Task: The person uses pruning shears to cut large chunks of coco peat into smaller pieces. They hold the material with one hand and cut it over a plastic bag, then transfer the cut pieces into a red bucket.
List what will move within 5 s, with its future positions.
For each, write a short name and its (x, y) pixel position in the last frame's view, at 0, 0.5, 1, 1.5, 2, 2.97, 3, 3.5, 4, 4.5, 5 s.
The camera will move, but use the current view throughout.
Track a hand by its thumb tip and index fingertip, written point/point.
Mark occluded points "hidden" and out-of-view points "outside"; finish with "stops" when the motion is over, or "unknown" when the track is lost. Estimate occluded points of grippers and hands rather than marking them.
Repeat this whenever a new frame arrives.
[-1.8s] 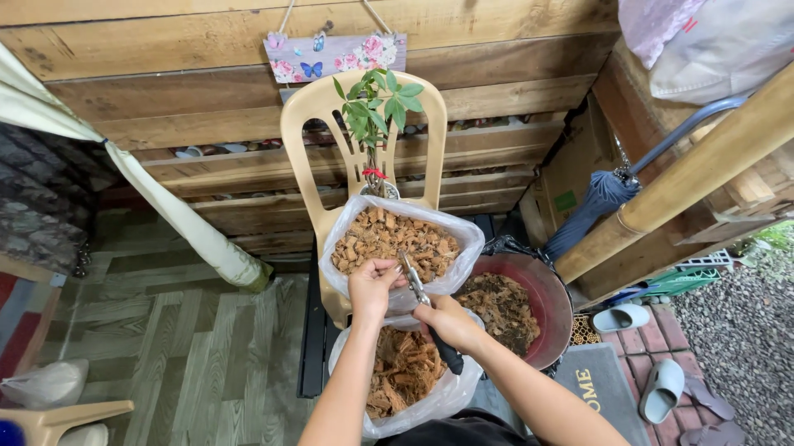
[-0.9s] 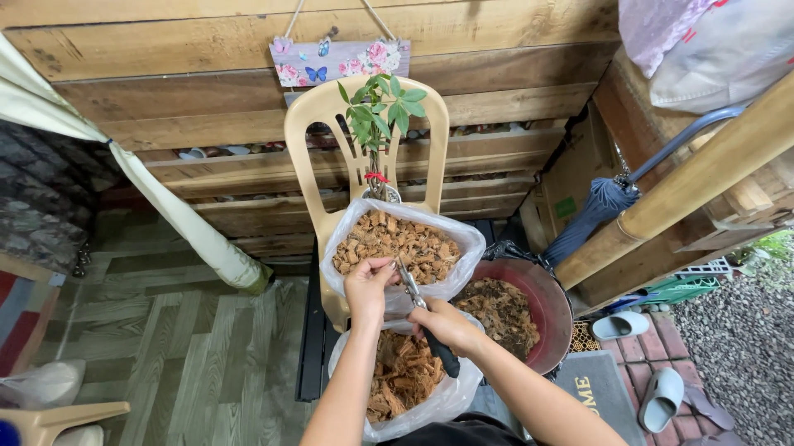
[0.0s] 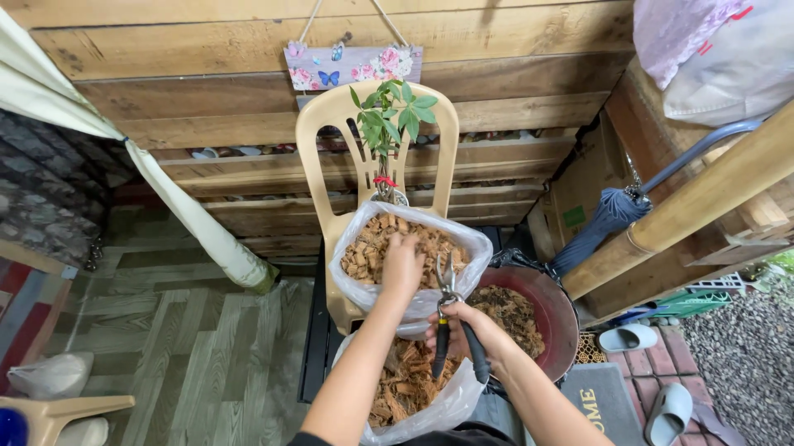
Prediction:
black-handled pruning shears: (450, 305) (446, 312) (433, 326) (449, 338) (461, 326) (448, 328) (445, 327) (436, 306) (432, 304) (429, 307) (437, 306)
small coco peat chunk: hidden hidden hidden hidden hidden (399, 318) (397, 308) (404, 258) (405, 260) (398, 266) hidden
left hand: (421, 259)/(416, 242) (408, 307)/(401, 297) (409, 293)/(414, 286) (401, 313)/(402, 318) (385, 344)/(383, 326) (396, 326)/(403, 314) (393, 318)/(400, 306) (396, 262)/(399, 252) (397, 263)/(400, 256) (397, 269)/(398, 263) (378, 271)/(389, 261)
right hand: (449, 307)/(431, 320) (448, 313)/(427, 326) (448, 316)/(406, 329) (473, 357)/(427, 345) (461, 349)/(442, 335) (456, 360)/(431, 335) (453, 358)/(429, 335) (441, 336)/(422, 313) (430, 328)/(429, 324) (425, 327)/(422, 317) (434, 317)/(424, 323)

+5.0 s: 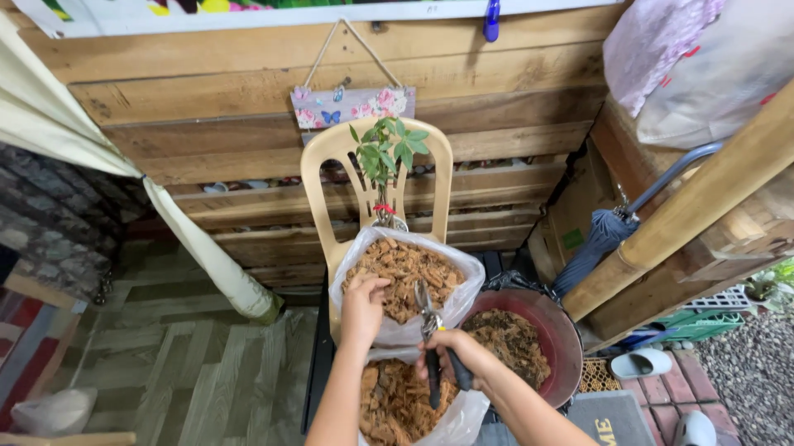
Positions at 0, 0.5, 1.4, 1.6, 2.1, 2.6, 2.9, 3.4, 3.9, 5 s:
black-handled pruning shears: (434, 330) (436, 321) (435, 326) (433, 329) (427, 348) (433, 342) (432, 334) stops
long coco peat chunk: hidden hidden hidden hidden (399, 380) (389, 293) (396, 279) (403, 284) stops
left hand: (376, 295)/(387, 284) (382, 344)/(388, 337) (384, 377)/(389, 368) (384, 381)/(382, 376) (392, 380)/(393, 375) (377, 301)/(379, 293) (393, 289)/(389, 274) (402, 292)/(401, 279) (401, 293)/(402, 282) (401, 286)/(401, 279)
right hand: (432, 340)/(422, 347) (434, 340)/(423, 330) (431, 346)/(421, 335) (431, 348)/(420, 338) (425, 363)/(422, 374) (437, 364)/(422, 355) (430, 352)/(423, 346) (424, 343)/(423, 341) (427, 347)/(426, 348) (427, 349)/(425, 339)

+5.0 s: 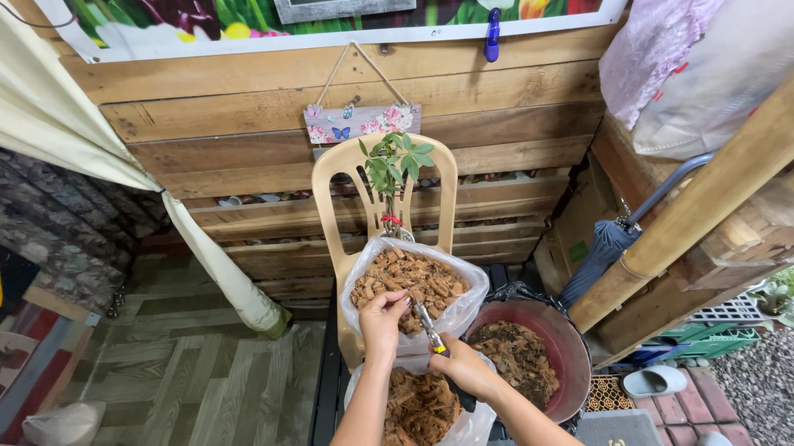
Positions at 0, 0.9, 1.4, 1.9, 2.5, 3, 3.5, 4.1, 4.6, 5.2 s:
black-handled pruning shears: (437, 344) (454, 339) (459, 329) (448, 335) (453, 340) (440, 338) (436, 344) (433, 346) (432, 348) (430, 353)
flat coco peat chunk: hidden hidden hidden hidden (406, 384) (392, 299) (409, 290) (403, 302) (401, 307) (395, 294)
left hand: (406, 299)/(407, 292) (424, 311)/(423, 284) (408, 305)/(414, 286) (443, 393)/(434, 382) (395, 377)/(402, 380) (381, 307)/(384, 303) (408, 300)/(402, 283) (407, 308)/(401, 295) (402, 308)/(401, 300) (390, 299)/(389, 290)
right hand: (433, 362)/(431, 352) (447, 348)/(442, 365) (456, 345)/(449, 344) (445, 354)/(435, 346) (453, 357)/(441, 348) (440, 358)/(427, 347) (432, 361)/(425, 349) (427, 361)/(427, 361) stops

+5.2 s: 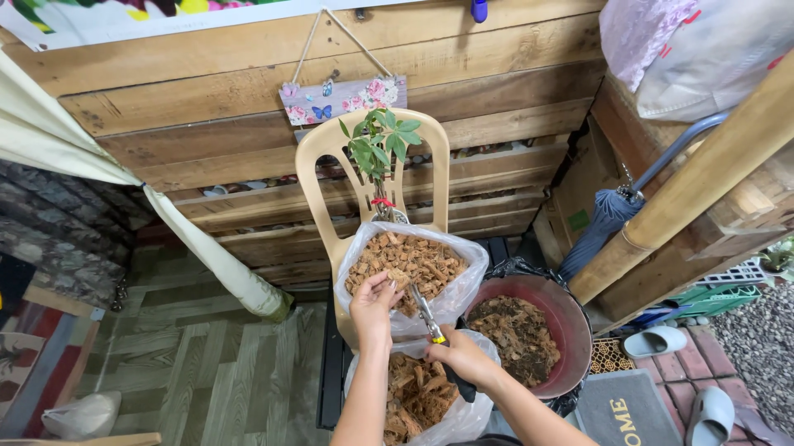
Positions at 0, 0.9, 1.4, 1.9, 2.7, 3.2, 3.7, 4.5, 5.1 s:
black-handled pruning shears: (437, 336) (437, 331) (441, 325) (465, 322) (456, 316) (447, 331) (449, 328) (445, 321) (440, 325)
long coco peat chunk: hidden hidden hidden hidden hidden hidden (406, 350) (400, 269) (406, 286)
left hand: (392, 283)/(390, 274) (401, 289)/(400, 283) (396, 286)/(395, 277) (432, 264)/(429, 245) (409, 326)/(404, 318) (432, 380)/(428, 371) (397, 356)/(407, 357) (391, 275)/(400, 273) (403, 286)/(406, 285)
right hand: (431, 349)/(428, 340) (430, 343)/(431, 344) (434, 335)/(432, 342) (462, 329)/(453, 337) (460, 329)/(439, 326) (452, 347)/(433, 339) (452, 344)/(436, 338) (441, 336)/(435, 331) (434, 339)/(432, 328)

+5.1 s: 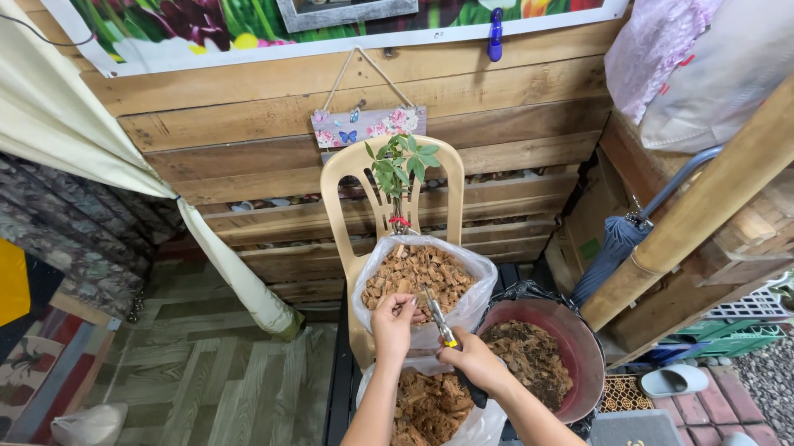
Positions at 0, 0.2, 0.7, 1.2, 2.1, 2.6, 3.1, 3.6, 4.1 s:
long coco peat chunk: (416, 301) (409, 301) (399, 284) (418, 279) (416, 291) stops
left hand: (414, 301)/(416, 300) (413, 303)/(415, 304) (405, 295)/(408, 294) (406, 287)/(408, 278) (410, 294)/(411, 288) stops

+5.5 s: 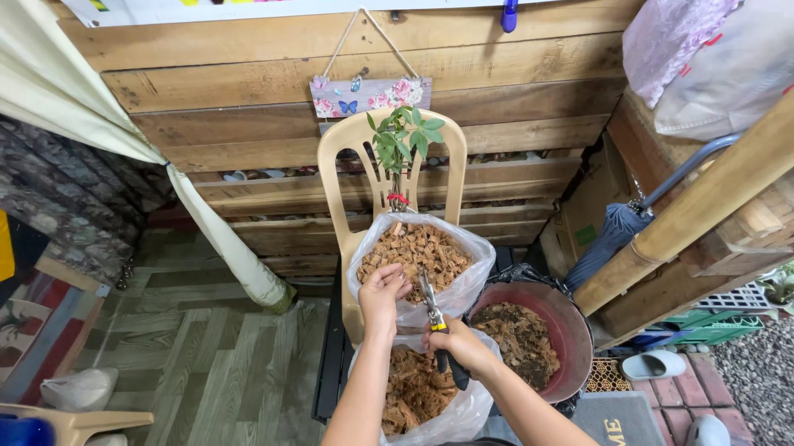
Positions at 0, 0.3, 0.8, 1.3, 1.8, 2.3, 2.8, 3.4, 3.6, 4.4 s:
black-handled pruning shears: (437, 322) (435, 320) (440, 326) (471, 319) (459, 329) (455, 335) (436, 323) (432, 325) (426, 327) (425, 330)
thin coco peat chunk: hidden hidden hidden hidden hidden (407, 323) (407, 287) (401, 278) (403, 284) (406, 281)
left hand: (401, 275)/(402, 268) (406, 278)/(407, 275) (400, 276)/(401, 271) (414, 318)/(422, 318) (440, 383)/(438, 371) (402, 321)/(408, 314) (408, 284)/(410, 278) (396, 281)/(396, 275) stops
right hand: (431, 339)/(426, 330) (428, 337)/(426, 331) (434, 341)/(430, 340) (473, 344)/(454, 330) (462, 354)/(446, 338) (458, 360)/(441, 341) (431, 339)/(426, 332) (425, 342)/(419, 332) (420, 342)/(416, 331) (418, 345)/(416, 333)

